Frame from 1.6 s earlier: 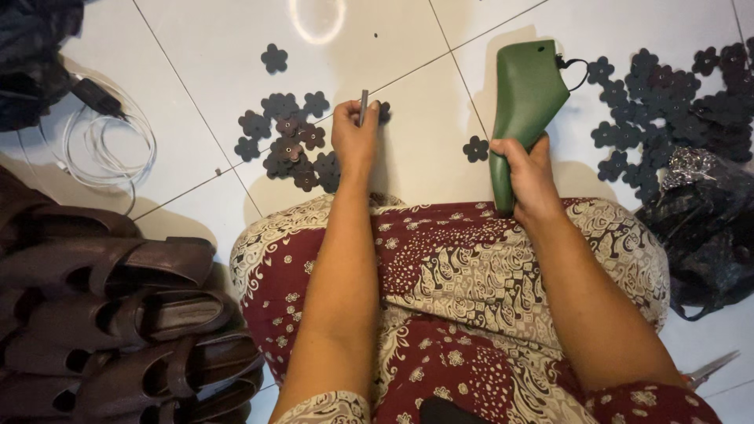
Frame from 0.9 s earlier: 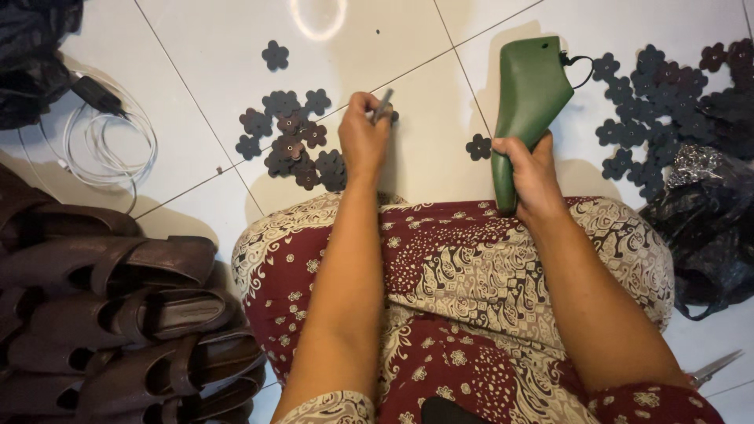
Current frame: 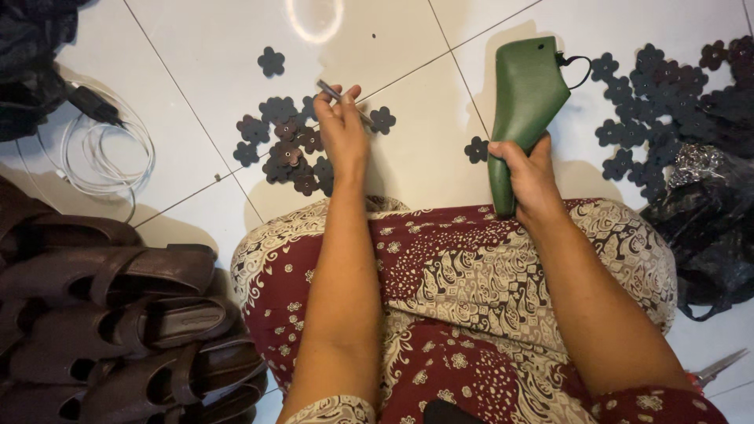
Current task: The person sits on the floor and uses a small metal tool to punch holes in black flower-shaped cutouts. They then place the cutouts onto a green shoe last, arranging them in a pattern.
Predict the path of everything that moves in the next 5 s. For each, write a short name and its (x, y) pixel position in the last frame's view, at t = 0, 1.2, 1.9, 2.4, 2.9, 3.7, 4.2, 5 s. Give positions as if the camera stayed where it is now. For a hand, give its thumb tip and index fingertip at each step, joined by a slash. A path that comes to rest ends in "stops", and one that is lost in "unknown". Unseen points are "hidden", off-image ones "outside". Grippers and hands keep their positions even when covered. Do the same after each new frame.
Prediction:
green shoe last: (525, 104) (518, 105) (508, 96) (457, 115) (425, 106) (504, 75) (480, 86) (484, 93)
small metal punch: (342, 101) (354, 104) (372, 103) (374, 101) (378, 96) (357, 94) (334, 95) (351, 92)
black flower cutout: (382, 120) (382, 120) (382, 120) hidden hidden (375, 103) (380, 108) (380, 108)
left hand: (347, 96)/(338, 87) (359, 101)/(353, 92) (380, 102)/(378, 96) (378, 106)/(377, 95) (379, 101)/(375, 85) (377, 106)/(358, 92) (349, 92)/(343, 93) (360, 90)/(354, 73)
right hand: (495, 145)/(520, 123) (488, 147)/(515, 124) (473, 138)/(513, 111) (427, 197)/(452, 125) (423, 181)/(465, 90) (481, 117)/(494, 100) (456, 134)/(482, 108) (460, 140)/(492, 109)

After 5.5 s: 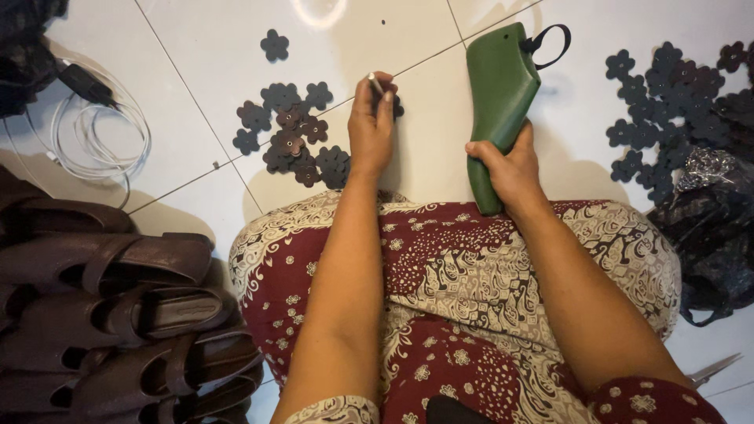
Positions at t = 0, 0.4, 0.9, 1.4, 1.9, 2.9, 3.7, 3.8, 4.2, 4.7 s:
green shoe last: (501, 99) (496, 98) (506, 121) (430, 114) (541, 62) (570, 64) (500, 90) stops
small metal punch: (377, 87) (386, 95) (388, 101) (378, 99) (368, 96) (297, 105) (348, 94) (338, 84) (354, 87) (359, 88)
black flower cutout: (396, 107) (396, 107) (394, 107) (392, 107) (389, 107) (505, 158) hidden hidden hidden hidden
left hand: (388, 95)/(389, 80) (395, 105)/(401, 97) (395, 109)/(404, 98) (395, 105)/(401, 91) (390, 109)/(366, 97) (322, 131)/(301, 121) (361, 95)/(353, 91) (356, 87)/(347, 73) (364, 84)/(353, 67) (371, 86)/(360, 72)
right hand: (472, 146)/(509, 115) (468, 150)/(514, 110) (456, 197)/(493, 117) (439, 187)/(473, 105) (498, 135)/(530, 96) (532, 117)/(552, 92) (476, 140)/(520, 96) (477, 140)/(517, 98) (475, 144)/(521, 97) (475, 147)/(522, 99)

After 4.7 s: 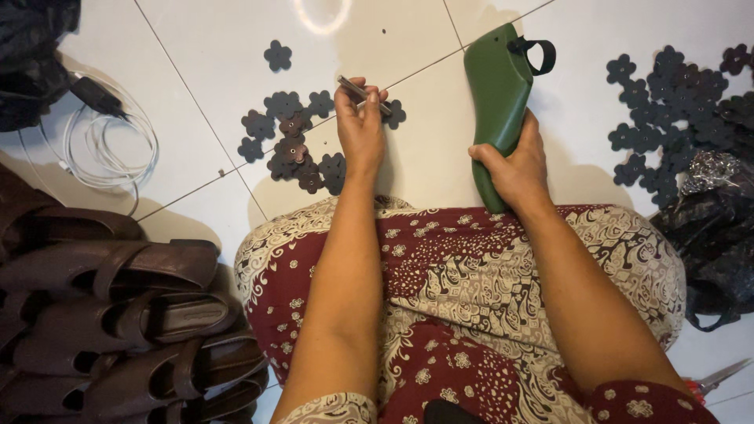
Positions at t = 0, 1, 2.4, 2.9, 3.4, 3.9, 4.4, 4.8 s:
green shoe last: (497, 98) (478, 96) (520, 85) (523, 80) (526, 93) (518, 96) stops
small metal punch: (362, 94) (388, 105) (373, 98) (415, 108) (276, 134) (351, 99) (347, 96) (358, 104)
black flower cutout: (394, 113) hidden (387, 109) (436, 124) (464, 140) stops
black flower cutout: hidden hidden hidden hidden hidden (354, 106) (391, 124) (391, 124)
left hand: (373, 92)/(362, 78) (395, 108)/(392, 100) (391, 110)/(373, 99) (437, 130)/(417, 113) (277, 147)/(274, 142) (353, 118)/(346, 106) (356, 103)/(353, 92) (369, 98)/(358, 91)
right hand: (474, 150)/(521, 103) (456, 185)/(508, 109) (500, 130)/(512, 106) (503, 126)/(516, 102) (501, 132)/(523, 107) (490, 144)/(539, 100) stops

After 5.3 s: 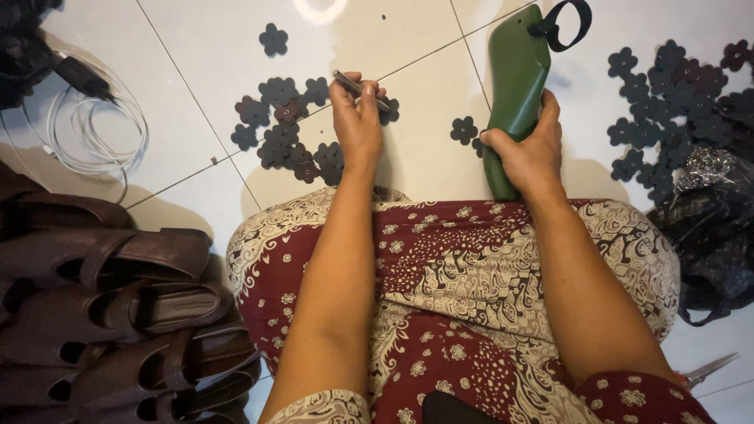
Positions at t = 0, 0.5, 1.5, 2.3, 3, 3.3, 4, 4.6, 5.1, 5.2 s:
small metal punch: (358, 91) (358, 88) (363, 91) (380, 98) (374, 97) (370, 97) (370, 92) (368, 92) (376, 92) (381, 94)
left hand: (369, 85)/(360, 75) (366, 83)/(359, 75) (372, 86)/(365, 76) (394, 103)/(391, 97) (386, 104)/(384, 92) (378, 99)/(376, 91) (381, 93)/(376, 88) (378, 93)/(374, 85) (389, 99)/(386, 92) (394, 104)/(392, 94)

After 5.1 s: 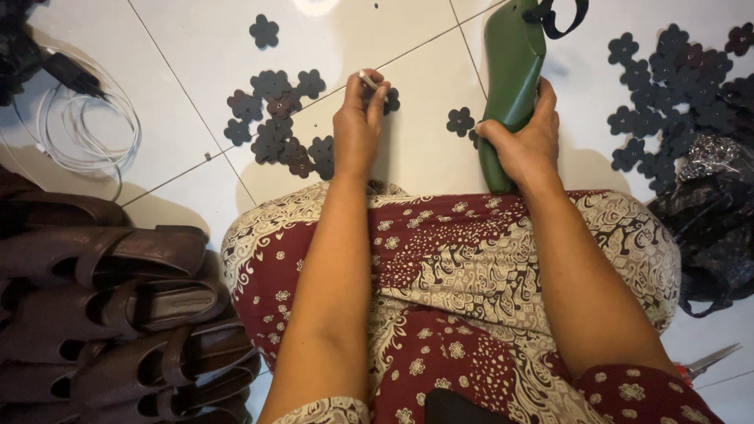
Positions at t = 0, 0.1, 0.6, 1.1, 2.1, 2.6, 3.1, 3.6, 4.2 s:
green shoe last: (511, 74) (512, 75) (480, 84) (469, 92) (634, 38) (643, 37) (441, 78) (283, 41) (132, 71)
small metal punch: (369, 82) (374, 84) hidden hidden (368, 87) (392, 90) (407, 75) (192, 23) hidden
black flower cutout: (390, 100) (390, 100) hidden hidden (383, 98) (413, 109) (423, 113) (433, 118) (327, 147)
left hand: (383, 90)/(379, 83) (387, 94)/(385, 85) (385, 105)/(385, 87) (385, 101)/(383, 84) (389, 103)/(369, 95) (411, 102)/(398, 97) (462, 101)/(422, 79) (217, 10)/(240, 25) (39, 85)/(96, 59)
right hand: (481, 129)/(542, 74) (482, 131)/(543, 77) (447, 187)/(476, 103) (439, 182)/(454, 113) (605, 77)/(592, 77) (614, 72)/(594, 81) (442, 145)/(482, 78) (451, 161)/(420, 129) (322, 167)/(331, 134)

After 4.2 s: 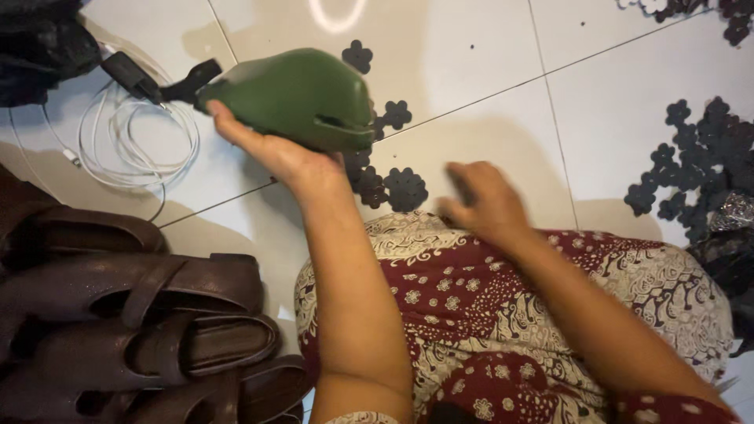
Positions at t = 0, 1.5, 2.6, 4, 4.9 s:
green shoe last: (292, 100) (314, 91) (306, 85) (319, 87) (317, 83)
black flower cutout: hidden (455, 138) hidden (457, 117) (457, 117)
black flower cutout: hidden hidden (399, 95) (488, 113) (492, 107)
left hand: (212, 113)/(243, 80) (236, 79)/(253, 60) (229, 80)/(252, 64) (249, 75)/(265, 61) (255, 64)/(262, 62)
right hand: (446, 205)/(454, 173) (467, 139)/(473, 134) (387, 96)/(393, 76) (496, 122)/(495, 117) (421, 114)/(429, 98)

